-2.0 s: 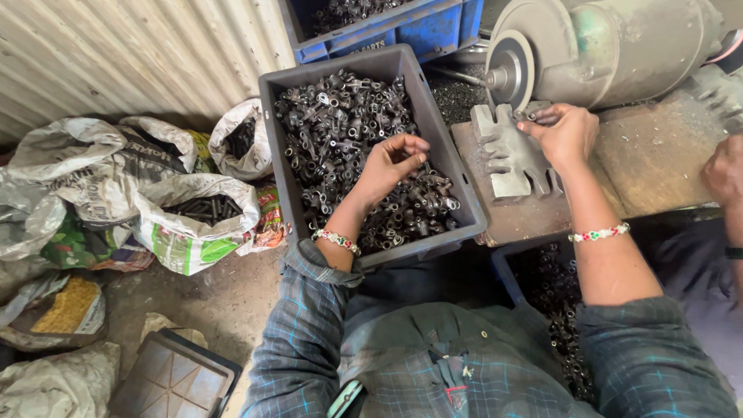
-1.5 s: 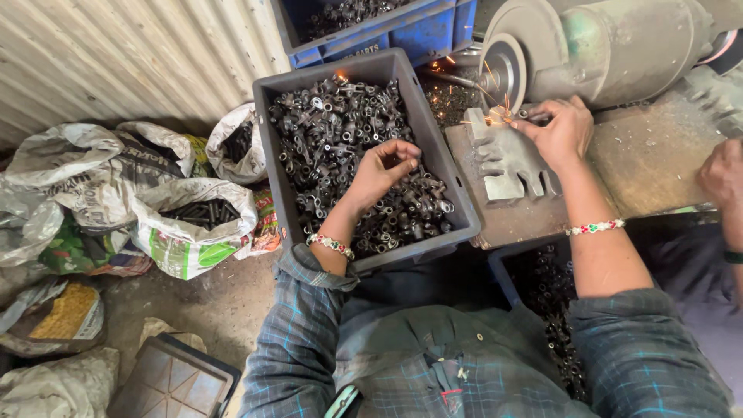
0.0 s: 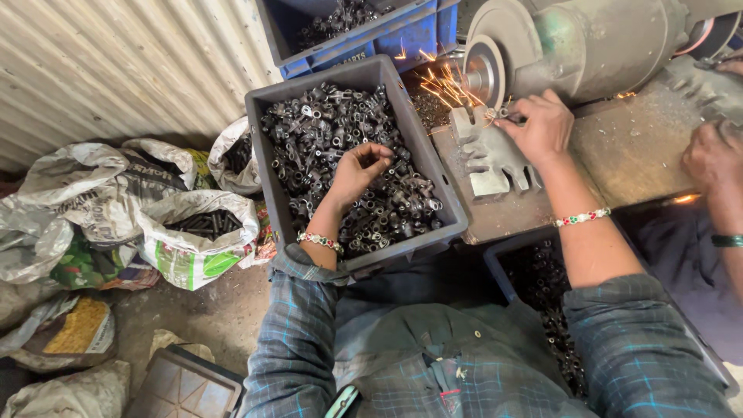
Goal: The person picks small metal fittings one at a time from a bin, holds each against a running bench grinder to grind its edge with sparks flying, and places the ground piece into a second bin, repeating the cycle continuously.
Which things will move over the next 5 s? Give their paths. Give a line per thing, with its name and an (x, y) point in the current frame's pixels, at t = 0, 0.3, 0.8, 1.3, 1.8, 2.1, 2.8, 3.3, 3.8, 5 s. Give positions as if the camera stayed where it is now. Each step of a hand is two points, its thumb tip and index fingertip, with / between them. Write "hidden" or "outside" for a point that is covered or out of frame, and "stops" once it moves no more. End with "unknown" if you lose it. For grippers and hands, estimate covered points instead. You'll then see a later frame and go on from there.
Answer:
small metal fitting: (505, 116) (509, 128) (503, 115) (514, 126) (501, 195) (493, 199) hidden hidden hidden hidden
small metal fitting: hidden hidden hidden hidden hidden hidden (375, 151) (397, 166) (417, 160) (511, 112)
left hand: (389, 161)/(391, 155) (388, 162)/(389, 157) (385, 164)/(384, 159) (356, 161)/(349, 157) (384, 187)/(376, 179) (382, 193)/(375, 176) (381, 158)/(381, 143) (396, 180)/(389, 151) (409, 169)/(413, 149) (409, 175)/(413, 162)
right hand: (495, 122)/(513, 114) (507, 126)/(512, 134) (491, 119)/(509, 114) (502, 123)/(519, 123) (511, 201)/(512, 209) (500, 202)/(504, 212) (430, 114)/(442, 69) (400, 179)/(406, 164) (413, 171)/(423, 147) (493, 120)/(508, 106)

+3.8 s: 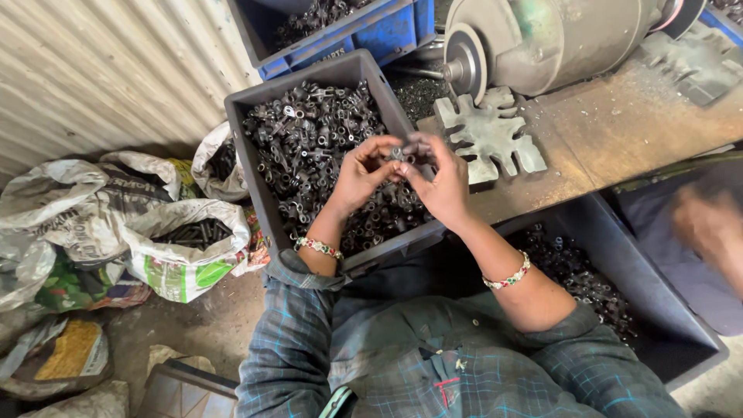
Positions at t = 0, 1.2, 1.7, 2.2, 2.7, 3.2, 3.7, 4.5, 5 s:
small metal fitting: (405, 153) (494, 98) (495, 98) (490, 134) (489, 101) (494, 102) (492, 136) (479, 159) (482, 105)
left hand: (398, 163)/(400, 143) (398, 169)/(401, 156) (394, 168)/(396, 156) (393, 170)/(395, 160) (390, 170)/(390, 161) (384, 170)/(385, 162) (379, 171)/(372, 162) (376, 182)/(374, 174) (348, 168)/(337, 160)
right hand: (402, 165)/(410, 140) (477, 108)/(491, 93) (476, 108)/(495, 95) (502, 138)/(498, 136) (477, 110)/(493, 97) (477, 107)/(494, 100) (489, 138)/(497, 129) (484, 165)/(497, 160) (471, 109)/(490, 105)

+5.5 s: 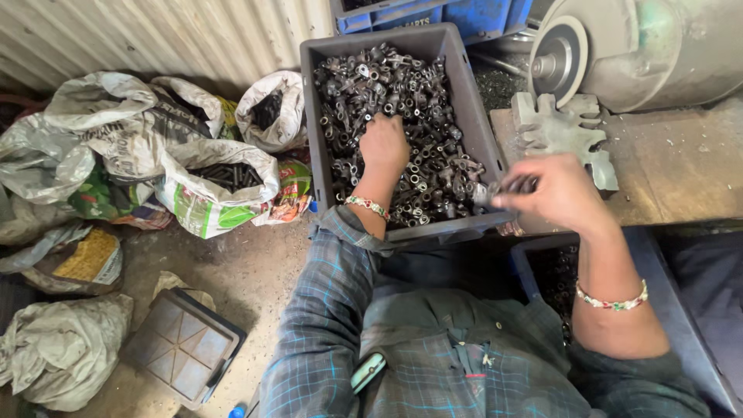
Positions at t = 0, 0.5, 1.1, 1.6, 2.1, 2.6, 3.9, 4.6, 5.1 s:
small metal fitting: hidden hidden (479, 162) (500, 164) (584, 138) (588, 111) (585, 134) (586, 107) (582, 108)
left hand: (393, 136)/(394, 128) (402, 140)/(401, 138) (466, 148)/(469, 143) (473, 178)/(484, 169) (469, 180)/(482, 165) (465, 183)/(477, 167) (457, 174)/(464, 160) stops
right hand: (500, 205)/(509, 186) (493, 126)/(508, 111) (481, 178)/(491, 148) (496, 171)/(507, 152) (569, 144)/(579, 125) (564, 112)/(585, 107) (594, 139)/(595, 137) (569, 115)/(590, 102) (563, 110)/(586, 109)

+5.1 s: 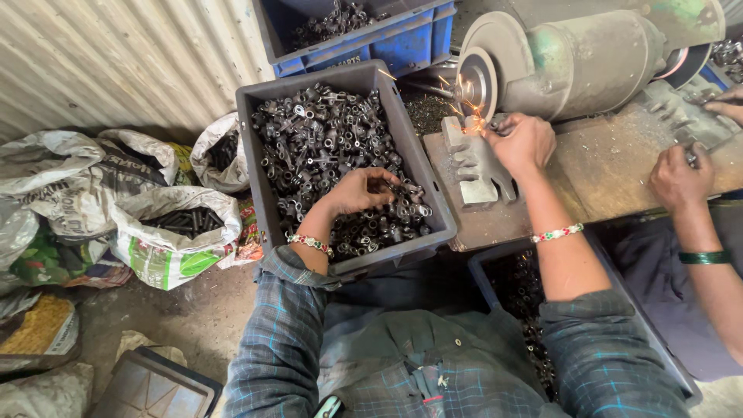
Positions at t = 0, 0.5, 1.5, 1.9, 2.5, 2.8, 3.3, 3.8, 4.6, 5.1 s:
small metal fitting: hidden hidden hidden hidden hidden hidden (404, 202) (479, 224) (558, 213) (554, 218)
left hand: (391, 200)/(397, 186) (391, 195)/(394, 182) (383, 215)/(376, 197) (381, 218)/(374, 200) (377, 212)/(375, 201) (378, 209)/(375, 196) (390, 200)/(390, 192) (367, 157)/(366, 153) (332, 159)/(299, 124) (358, 153)/(322, 104)
right hand: (481, 131)/(501, 129) (486, 143)/(501, 140) (484, 140)/(502, 136) (471, 140)/(491, 139) (429, 115)/(449, 77) (424, 191)/(431, 175) (405, 218)/(418, 188) (464, 232)/(471, 213) (543, 219)/(553, 195) (541, 224)/(549, 204)

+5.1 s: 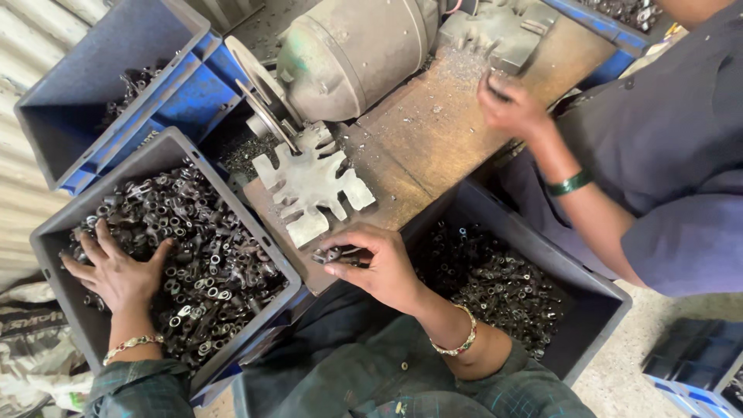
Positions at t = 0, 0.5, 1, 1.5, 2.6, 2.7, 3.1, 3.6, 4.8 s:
small metal fitting: (339, 255) (308, 290) (270, 338) (251, 360) (274, 223) (268, 199) (291, 165) (282, 161) (282, 164)
handful of metal fittings: hidden hidden hidden (139, 241) (50, 267) (65, 260) (97, 257) (95, 258) (121, 255)
left hand: (173, 247)/(99, 222) (169, 245)/(117, 213) (170, 251)/(135, 223) (161, 256)/(132, 233) (6, 266)/(30, 247) (13, 259)/(37, 244) (75, 247)/(68, 241) (75, 247)/(66, 239) (113, 244)/(101, 237)
right hand: (329, 268)/(325, 245) (295, 306)/(289, 284) (265, 355)/(254, 333) (248, 376)/(235, 354) (263, 239)/(264, 216) (265, 212)/(270, 193) (284, 177)/(299, 165) (277, 171)/(284, 156) (278, 175)/(289, 163)

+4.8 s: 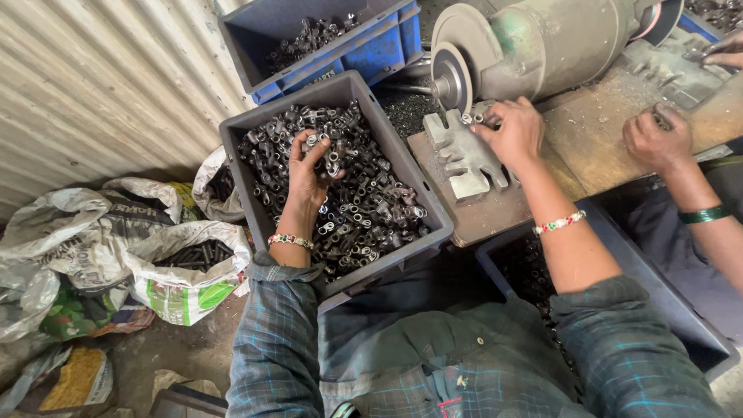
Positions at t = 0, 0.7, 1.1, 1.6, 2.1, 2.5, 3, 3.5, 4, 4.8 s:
small metal fitting: (479, 120) (475, 119) (490, 157) (477, 169) (480, 130) (460, 144) hidden hidden hidden hidden
handful of metal fittings: (324, 154) (325, 155) (330, 154) (331, 156) (331, 156) (332, 157) (333, 159) (347, 162) (334, 158) (337, 157)
small metal fitting: hidden hidden hidden hidden hidden hidden hidden (366, 180) (491, 145) (474, 122)
left hand: (325, 142)/(314, 134) (329, 143)/(316, 134) (336, 144)/(323, 135) (337, 145)/(325, 134) (338, 147)/(325, 136) (338, 149)/(325, 136) (340, 149)/(333, 138) (347, 150)/(344, 142) (339, 146)/(329, 139) (344, 147)/(333, 139)
right hand: (470, 129)/(486, 121) (460, 122)/(482, 124) (495, 157)/(498, 149) (489, 175)/(488, 181) (465, 138)/(483, 134) (451, 154)/(464, 148) (355, 103)/(357, 68) (368, 188)/(371, 174) (475, 160)/(488, 133) (462, 131)/(479, 127)

